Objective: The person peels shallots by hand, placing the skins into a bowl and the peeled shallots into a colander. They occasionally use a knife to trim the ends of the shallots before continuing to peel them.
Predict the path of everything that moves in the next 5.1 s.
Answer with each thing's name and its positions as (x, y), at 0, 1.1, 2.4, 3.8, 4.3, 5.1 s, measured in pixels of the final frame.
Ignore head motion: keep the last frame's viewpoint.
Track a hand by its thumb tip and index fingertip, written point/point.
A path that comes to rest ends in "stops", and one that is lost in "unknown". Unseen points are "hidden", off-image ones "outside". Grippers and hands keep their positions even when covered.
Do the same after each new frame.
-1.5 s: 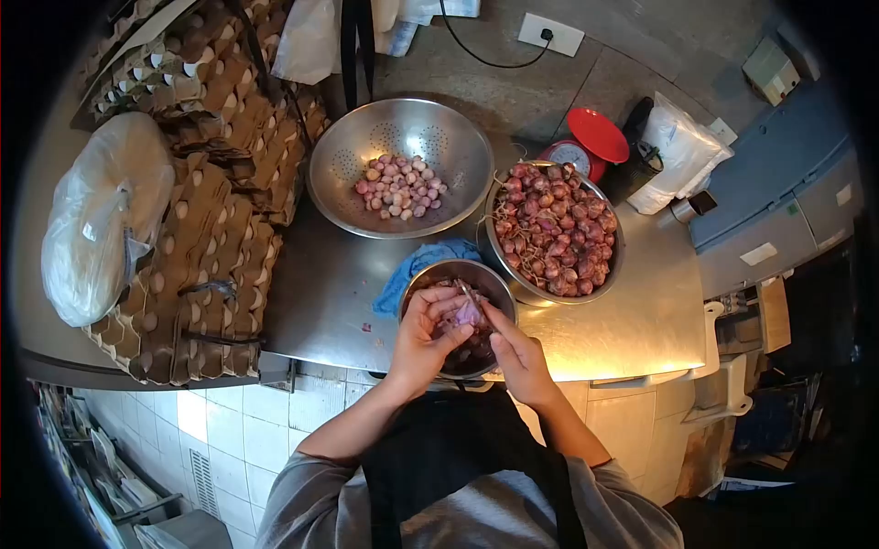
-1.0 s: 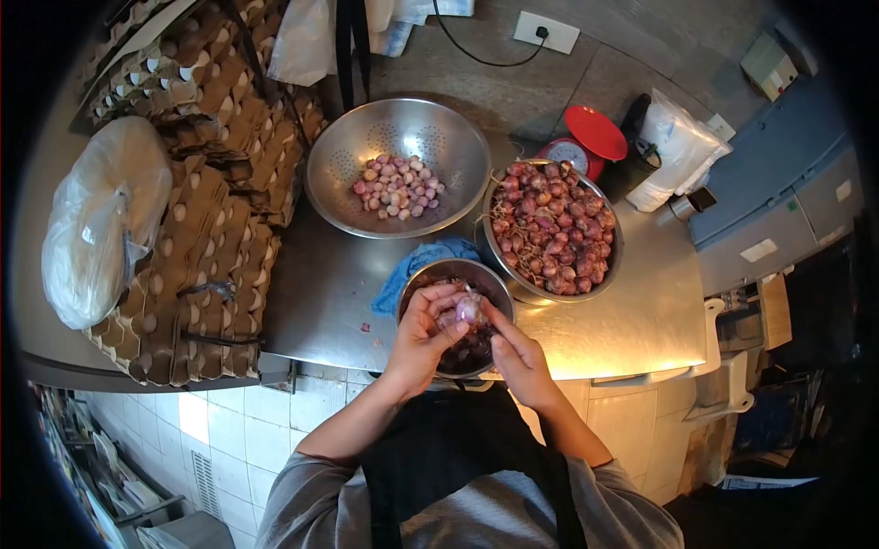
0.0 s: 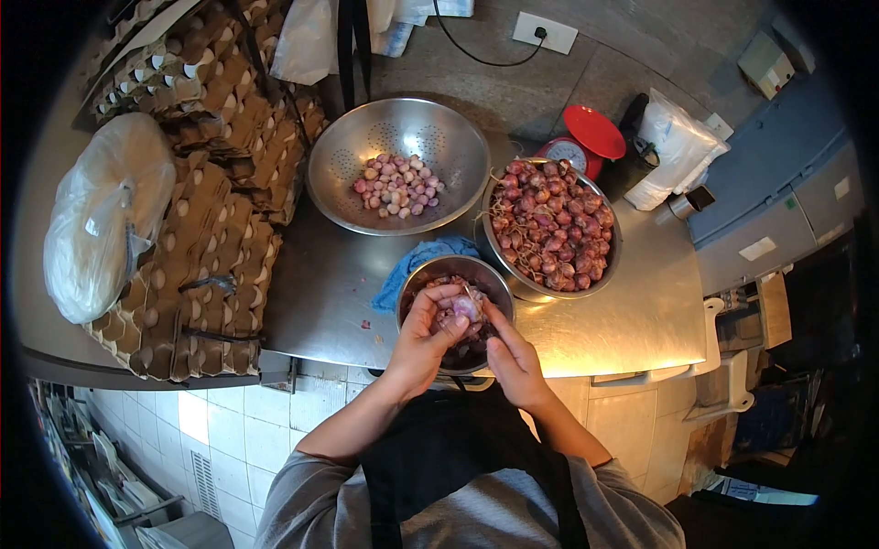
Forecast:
small paring knife: (475, 301) (529, 327) (465, 323) (496, 297) (464, 311) (476, 294)
left hand: (464, 318)/(459, 290) (562, 245)/(558, 234) (461, 337)/(456, 319) (450, 309)/(458, 290) (461, 317)/(458, 304) (468, 326)/(468, 303)
right hand: (494, 337)/(489, 306) (537, 352)/(523, 329) (479, 352)/(479, 319) (506, 322)/(503, 291) (481, 353)/(479, 319) (489, 327)/(487, 315)

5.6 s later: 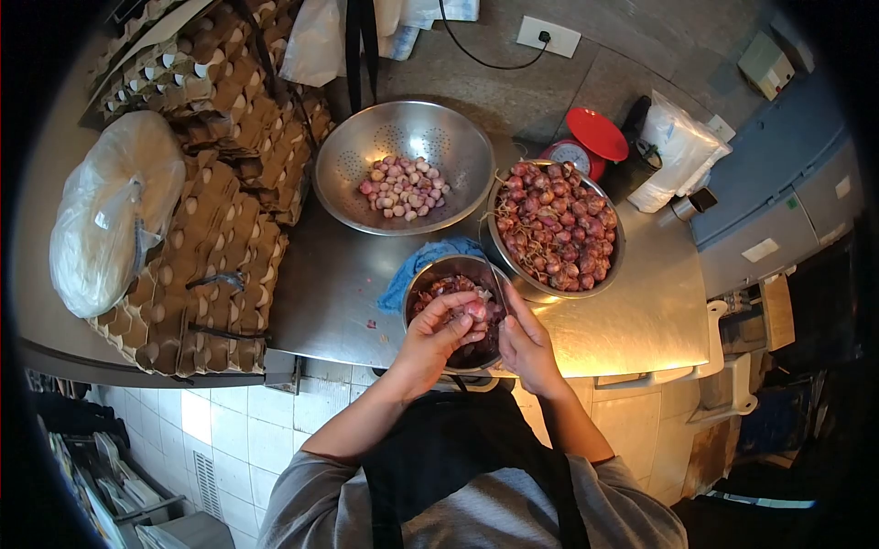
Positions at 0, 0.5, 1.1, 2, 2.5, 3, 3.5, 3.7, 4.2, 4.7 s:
small paring knife: (500, 292) (484, 306) (488, 292) (481, 296) (481, 295) (505, 292) (497, 303) (495, 305) (513, 324) (536, 327)
purple shallot: (474, 312) (471, 317) (472, 310) (463, 306) (456, 307) (465, 304) (435, 235) hidden hidden hidden
left hand: (468, 318)/(473, 298) (471, 322)/(466, 306) (469, 320)/(459, 293) (464, 315)/(459, 300) (459, 310)/(458, 292) (454, 306)/(462, 290) (431, 235)/(430, 213) (467, 169)/(466, 145) (570, 216)/(574, 196) (534, 237)/(540, 221)
right hand: (507, 319)/(505, 287) (497, 336)/(489, 305) (501, 327)/(491, 304) (494, 329)/(484, 304) (496, 331)/(489, 306) (512, 313)/(503, 291) (508, 336)/(502, 309) (503, 347)/(498, 315) (524, 357)/(509, 339) (539, 351)/(531, 325)

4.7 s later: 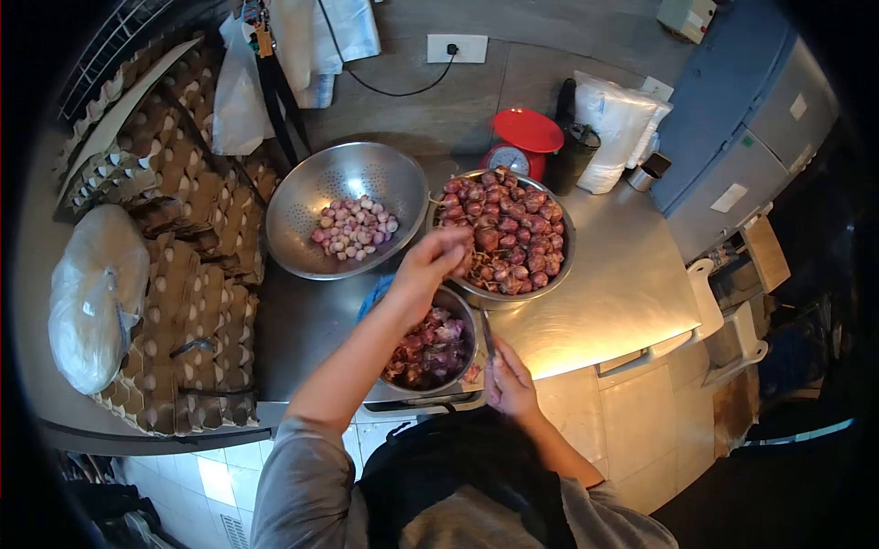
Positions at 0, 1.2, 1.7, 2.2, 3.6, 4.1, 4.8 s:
small paring knife: (488, 336) (439, 320) (433, 321) (445, 307) (413, 314) (435, 305) (421, 326)
purple shallot: (464, 247) (453, 335) (442, 335) (417, 336) (420, 335) (414, 333) (413, 330)
left hand: (461, 251)/(466, 233) (447, 346)/(439, 337) (444, 340)/(432, 321) (409, 337)/(414, 319) (417, 343)/(416, 323) (411, 338)/(414, 316) (416, 340)/(393, 312)
right hand: (494, 359)/(484, 335) (468, 347)/(460, 328) (462, 341)/(454, 323) (465, 331)/(452, 305) (437, 348)/(431, 336) (454, 326)/(443, 301) (441, 353)/(429, 327)

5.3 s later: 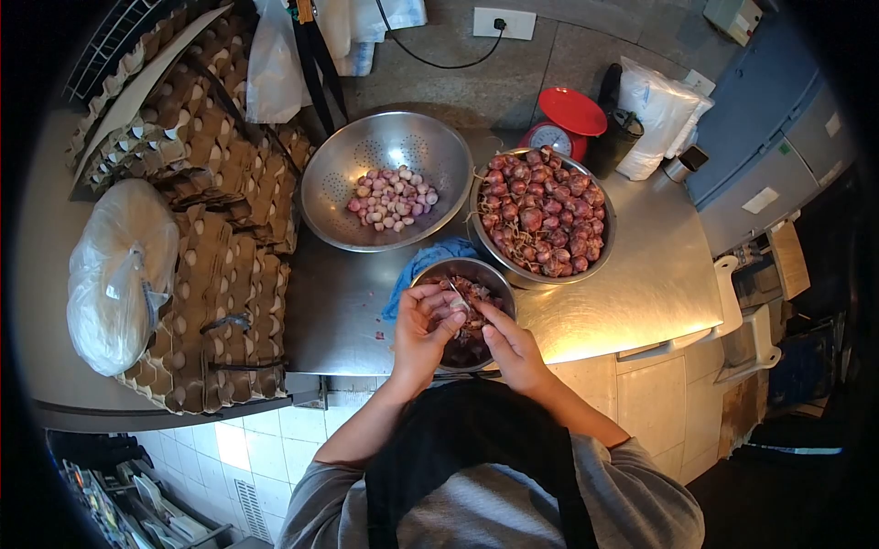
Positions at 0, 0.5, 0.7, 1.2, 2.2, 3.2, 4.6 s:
small paring knife: (461, 298) (464, 297) (461, 292) (466, 293) (458, 293) (486, 289) (517, 293)
left hand: (461, 317)/(438, 290) (457, 315)/(440, 291) (459, 315)/(442, 292) (451, 308)/(454, 297) (460, 313)/(456, 299) (461, 319)/(457, 306) (481, 261)/(480, 241)
right hand: (487, 330)/(480, 304) (485, 334)/(470, 311) (483, 328)/(472, 302) (487, 325)/(482, 299) (482, 331)/(475, 302) (501, 320)/(495, 291) (529, 323)/(517, 302)

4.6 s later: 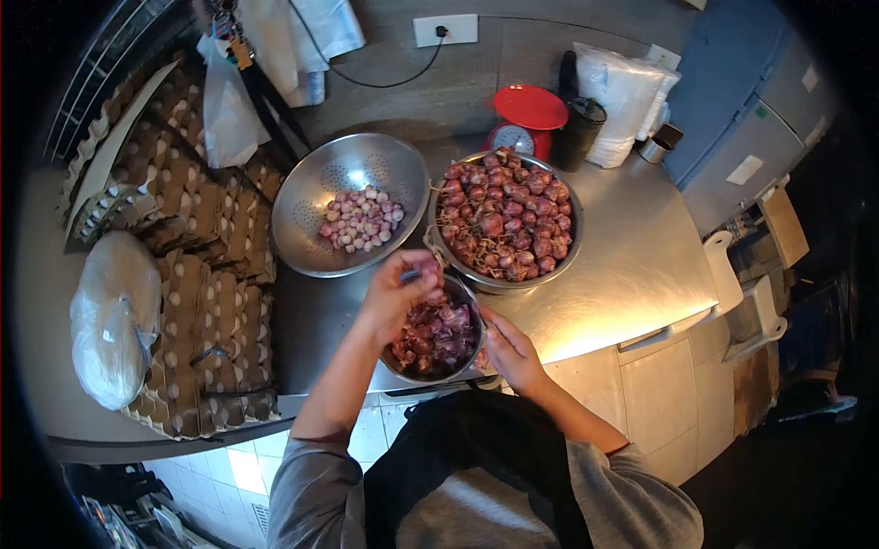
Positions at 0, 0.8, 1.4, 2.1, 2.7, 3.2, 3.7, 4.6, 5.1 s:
small paring knife: (474, 303) (418, 323) (413, 308) (437, 310) (420, 325) (412, 309) (420, 308) (425, 317) (428, 317)
purple shallot: (431, 273) (413, 334) (416, 334) (407, 328) (406, 324) (416, 329) stops
left hand: (431, 276)/(430, 256) (415, 344)/(410, 328) (412, 341)/(413, 321) (399, 323)/(402, 312) (402, 325)/(402, 311) (417, 336)/(411, 322) (421, 331)/(423, 311) (410, 324)/(408, 312) (421, 330)/(410, 313)
right hand: (488, 333)/(476, 311) (434, 352)/(427, 322) (435, 335)/(429, 337) (451, 334)/(440, 307) (445, 357)/(440, 327) (433, 340)/(430, 321) (437, 331)/(433, 329) (444, 346)/(435, 315) (444, 345)/(433, 315)

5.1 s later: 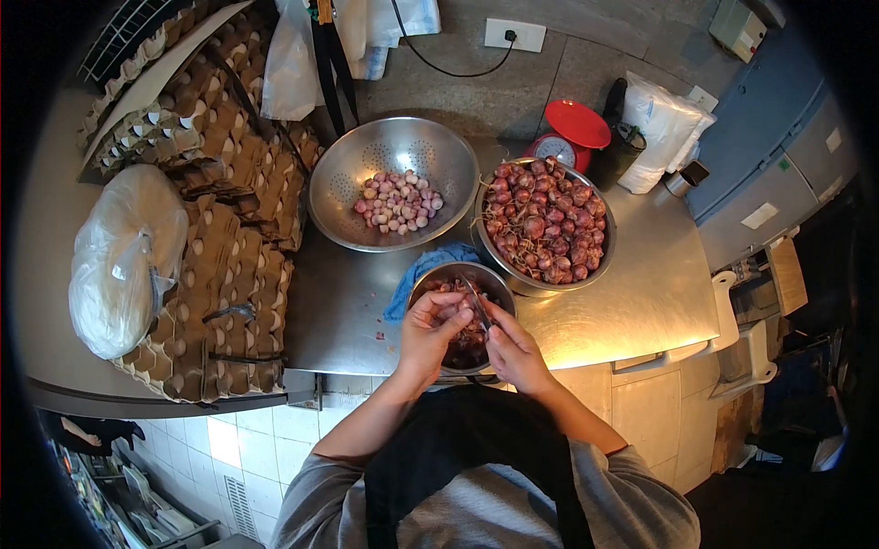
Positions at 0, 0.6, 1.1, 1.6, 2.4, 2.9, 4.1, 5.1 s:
small paring knife: (478, 303) (469, 297) (488, 284) (475, 293) (484, 291) (501, 296) (474, 289) (466, 287)
purple shallot: (464, 309) (465, 311) (465, 308) (464, 308) (465, 313) (459, 315) (460, 303) (462, 286)
left hand: (468, 315)/(459, 297) (474, 318)/(445, 287) (472, 318)/(445, 290) (469, 317)/(442, 292) (463, 315)/(457, 294) (465, 318)/(453, 301) (468, 315)/(459, 288) (463, 293)/(463, 279)
right hand: (492, 332)/(481, 302) (490, 329)/(485, 301) (501, 315)/(490, 296) (493, 322)/(484, 300) (499, 324)/(489, 301) (509, 315)/(503, 288) (492, 325)/(485, 299) (485, 318)/(481, 284)

